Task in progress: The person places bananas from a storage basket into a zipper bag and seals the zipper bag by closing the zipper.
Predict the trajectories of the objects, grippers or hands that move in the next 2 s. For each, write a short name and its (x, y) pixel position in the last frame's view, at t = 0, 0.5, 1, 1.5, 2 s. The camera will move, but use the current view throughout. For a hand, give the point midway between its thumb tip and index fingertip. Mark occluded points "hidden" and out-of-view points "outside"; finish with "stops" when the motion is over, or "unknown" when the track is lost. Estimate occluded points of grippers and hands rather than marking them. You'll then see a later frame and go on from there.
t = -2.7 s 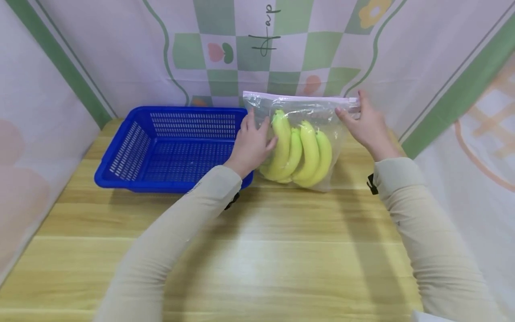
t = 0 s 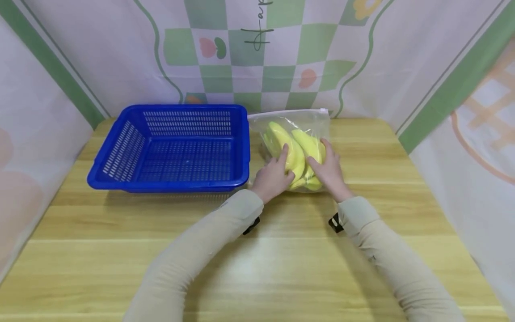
clear zipper bag of bananas: (295, 151) (300, 149) (313, 142) stops
left hand: (301, 157) (308, 154) (319, 151) (319, 152) (314, 151)
right hand: (327, 147) (336, 144) (348, 139) stops

